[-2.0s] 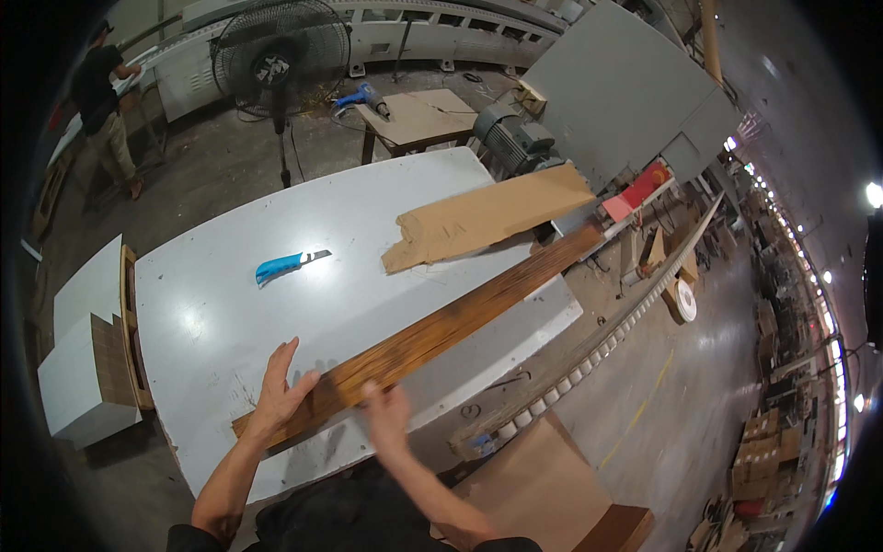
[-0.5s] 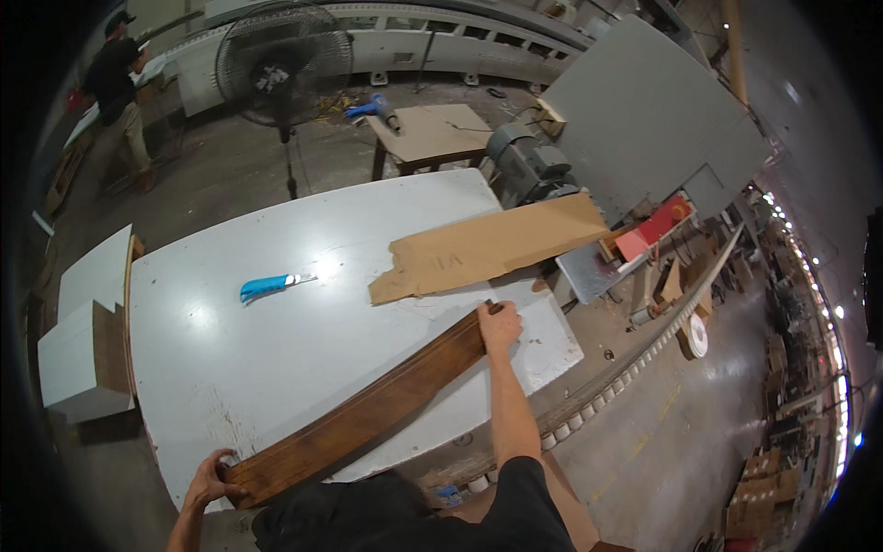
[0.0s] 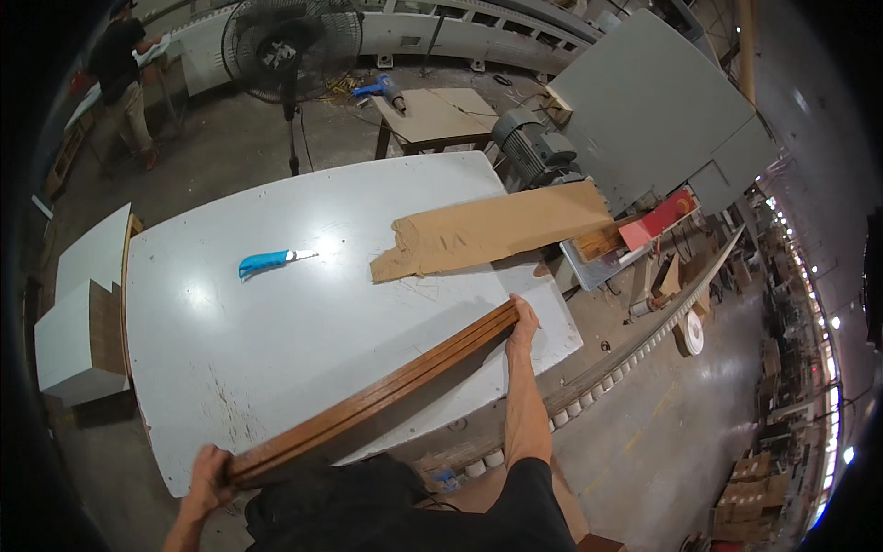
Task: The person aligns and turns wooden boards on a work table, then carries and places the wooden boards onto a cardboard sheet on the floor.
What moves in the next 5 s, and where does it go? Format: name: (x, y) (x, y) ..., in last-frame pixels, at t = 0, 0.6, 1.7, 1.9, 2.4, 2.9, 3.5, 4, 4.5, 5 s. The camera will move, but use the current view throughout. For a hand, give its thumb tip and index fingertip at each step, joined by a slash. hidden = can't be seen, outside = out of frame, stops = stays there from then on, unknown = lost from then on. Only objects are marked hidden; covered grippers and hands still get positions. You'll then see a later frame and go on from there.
bundle of brown wooden boards: (386, 396) (372, 388) (367, 390) (359, 392) (364, 386) (369, 385) (349, 384) (345, 381) stops
brown wooden board: (602, 240) (602, 240) (314, 304) (295, 347) (319, 376) hidden hidden (332, 379) (330, 370) (344, 363)
left hand: (238, 487)/(230, 465) (226, 461)/(217, 435) (222, 460)/(212, 428) (217, 452)/(184, 410) (214, 447)/(206, 415) (231, 452)/(205, 409) (222, 445)/(200, 422) (212, 447)/(185, 409) (198, 450)/(176, 412) (198, 451)/(159, 407)
right hand: (520, 301)/(514, 297) (516, 312)/(517, 302) (233, 348)/(243, 332) (215, 401)/(219, 386) (251, 412)/(260, 404) (523, 298)/(524, 289) (418, 340)/(429, 310) (480, 308)/(490, 293) (490, 302)/(477, 299) (544, 279)/(534, 280)

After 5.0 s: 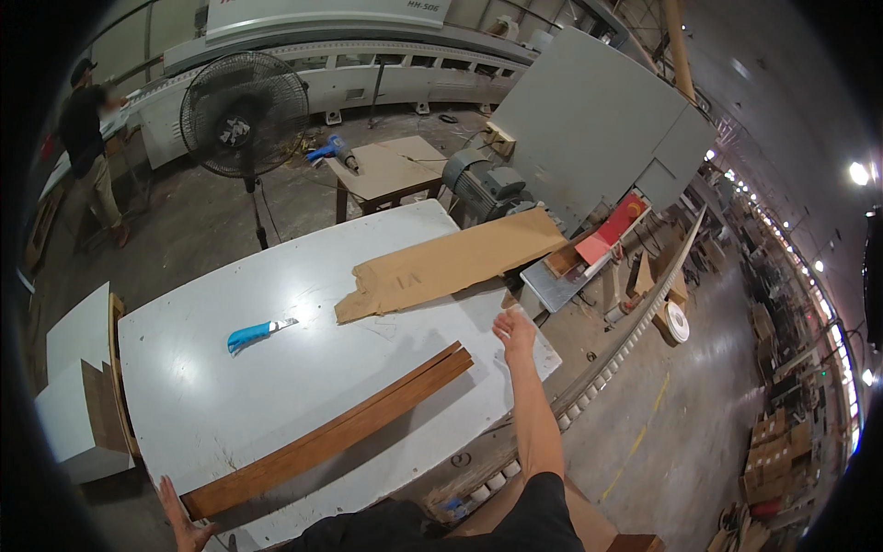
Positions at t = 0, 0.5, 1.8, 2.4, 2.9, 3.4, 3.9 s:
bundle of brown wooden boards: (335, 437) (340, 436) (340, 436) (327, 450) (309, 465) (304, 465) (322, 466)
brown wooden board: (566, 258) (552, 271) (351, 373) (316, 419) (273, 450) hidden hidden
left hand: (215, 518)/(170, 480) (211, 447)/(192, 417) (218, 454)/(206, 448) (217, 483)/(212, 467) (226, 530)/(172, 486) (225, 511)/(179, 473) (184, 523)/(149, 481)
right hand: (510, 309)/(501, 312) (533, 290)/(523, 294) (490, 292)/(500, 292) (478, 328)/(454, 330) (497, 320)/(470, 321) (500, 332)/(484, 324) (505, 338)/(472, 349)

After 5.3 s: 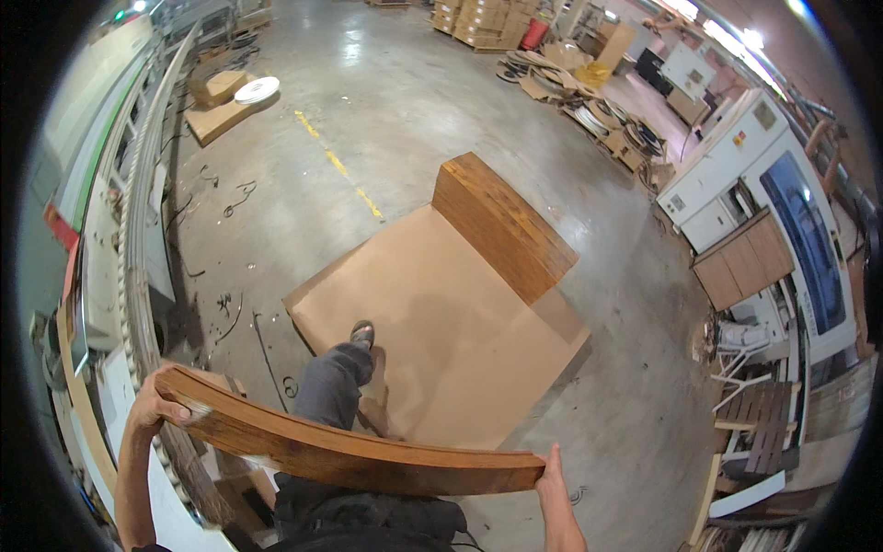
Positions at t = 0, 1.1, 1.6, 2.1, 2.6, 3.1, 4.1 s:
bundle of brown wooden boards: (345, 460) (437, 254) (454, 268) (465, 273) (458, 267) (458, 267) (459, 255)
left hand: (193, 417)/(189, 375) (393, 167)/(392, 171) (429, 206)/(429, 207) (428, 215)/(429, 209) (409, 210)/(403, 222) (421, 208)/(421, 213) (421, 207)/(419, 208)
right hand: (560, 441)/(530, 450) (543, 320)/(544, 324) (526, 323)/(526, 328) (528, 317)/(525, 318) (515, 318)/(507, 319) (529, 321)/(526, 326) (524, 322)/(527, 325)

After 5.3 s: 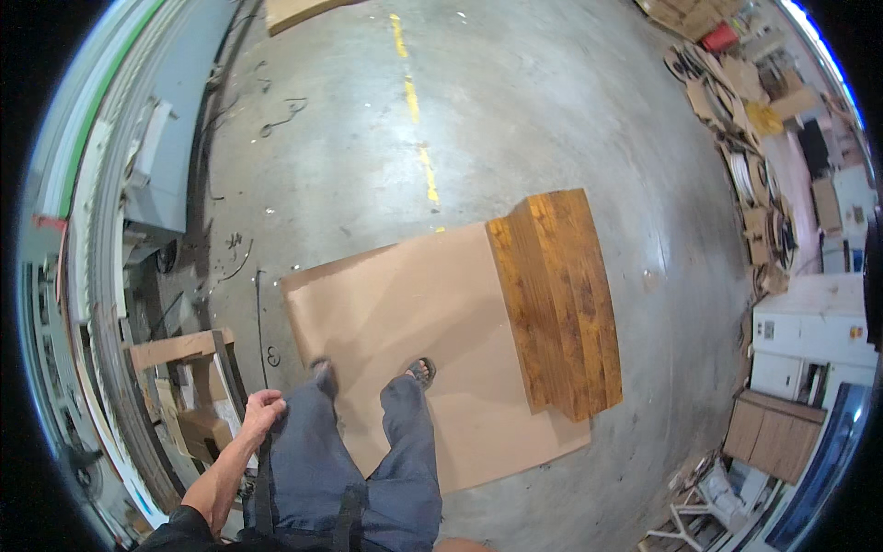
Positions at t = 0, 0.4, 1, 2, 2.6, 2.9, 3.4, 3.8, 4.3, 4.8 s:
brown wooden board: hidden (89, 479) (89, 479) (162, 508) (157, 506) (158, 490) hidden hidden hidden hidden
brown wooden board: hidden hidden hidden (78, 374) (117, 478) (147, 506) (153, 500) (147, 500) (168, 502) (165, 501)
left hand: (284, 406)/(282, 399) (297, 482)/(300, 470) (167, 514)/(155, 506) (207, 548)/(189, 539) (159, 520)/(162, 518) outside outside outside outside outside/(204, 551)
right hand: outside outside (150, 526)/(139, 516) (90, 394)/(94, 382) (114, 453)/(118, 433) (128, 435)/(136, 431) (115, 388)/(110, 371) (110, 385)/(110, 376) (106, 363)/(110, 358) (108, 362)/(111, 360)

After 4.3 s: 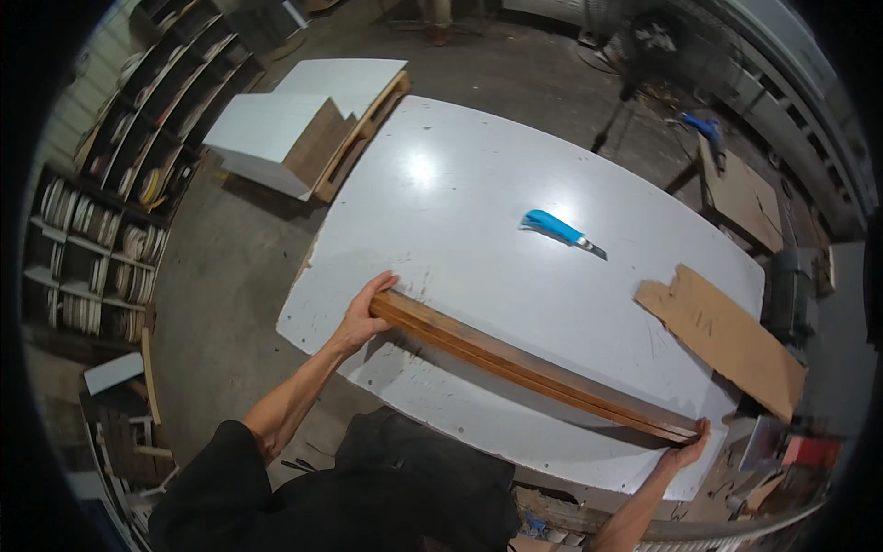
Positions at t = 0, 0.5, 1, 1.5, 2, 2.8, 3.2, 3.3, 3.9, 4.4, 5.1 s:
brown wooden board: (531, 377) (536, 366) (566, 394) (557, 394) (559, 358) (578, 425) (573, 424) (570, 430) (608, 446) stops
brown wooden board: hidden hidden hidden hidden hidden hidden hidden hidden hidden (779, 511) (654, 494)
left hand: (388, 323)/(389, 276) (396, 311)/(400, 285) (374, 315)/(379, 290) (361, 305)/(374, 270) (383, 310)/(409, 272) (400, 314)/(421, 274) (400, 309)/(420, 272) (400, 315)/(420, 278) (509, 323)/(515, 295) (693, 384)/(690, 383) (371, 320)/(391, 308)
right hand: (707, 430)/(706, 416) (706, 427)/(704, 420) (684, 409)/(691, 405) (659, 426)/(668, 405) (609, 379)/(653, 362) (442, 391)/(456, 396) (438, 397)/(451, 396) (433, 401)/(447, 399) (540, 480)/(561, 470) (673, 464)/(675, 457) (701, 450)/(705, 440)

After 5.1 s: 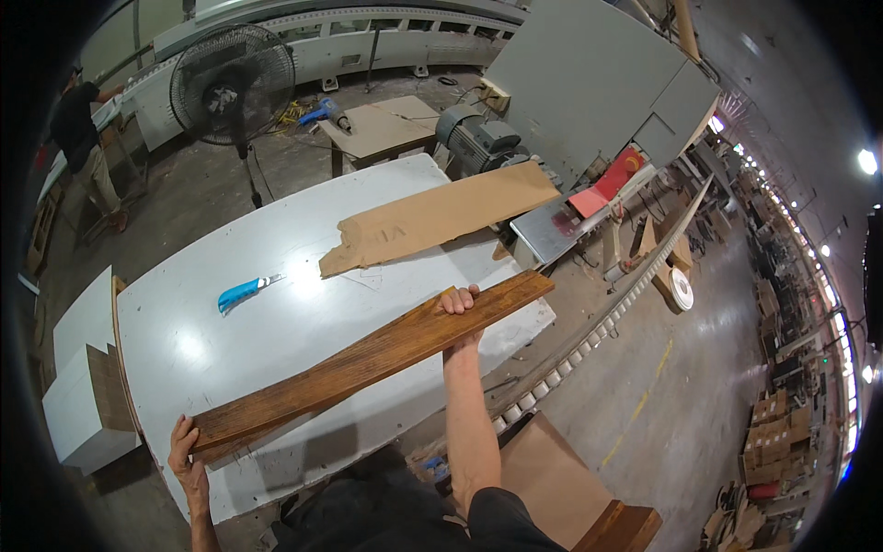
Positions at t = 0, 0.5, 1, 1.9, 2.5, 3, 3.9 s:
brown wooden board: (379, 359) (301, 386) (309, 371) (334, 364) (347, 367) (363, 380) (335, 350)
left hand: (203, 451)/(200, 432) (192, 454)/(181, 440) (199, 450)/(196, 451) (210, 469)/(201, 442) (196, 448)/(189, 452) (197, 447)/(186, 447) (167, 448)/(165, 444)
right hand: (489, 293)/(476, 286) (452, 316)/(450, 318) (462, 296)/(470, 289) (458, 318)/(437, 291) (454, 305)/(463, 278) (452, 297)/(454, 292) (516, 258)/(507, 262)

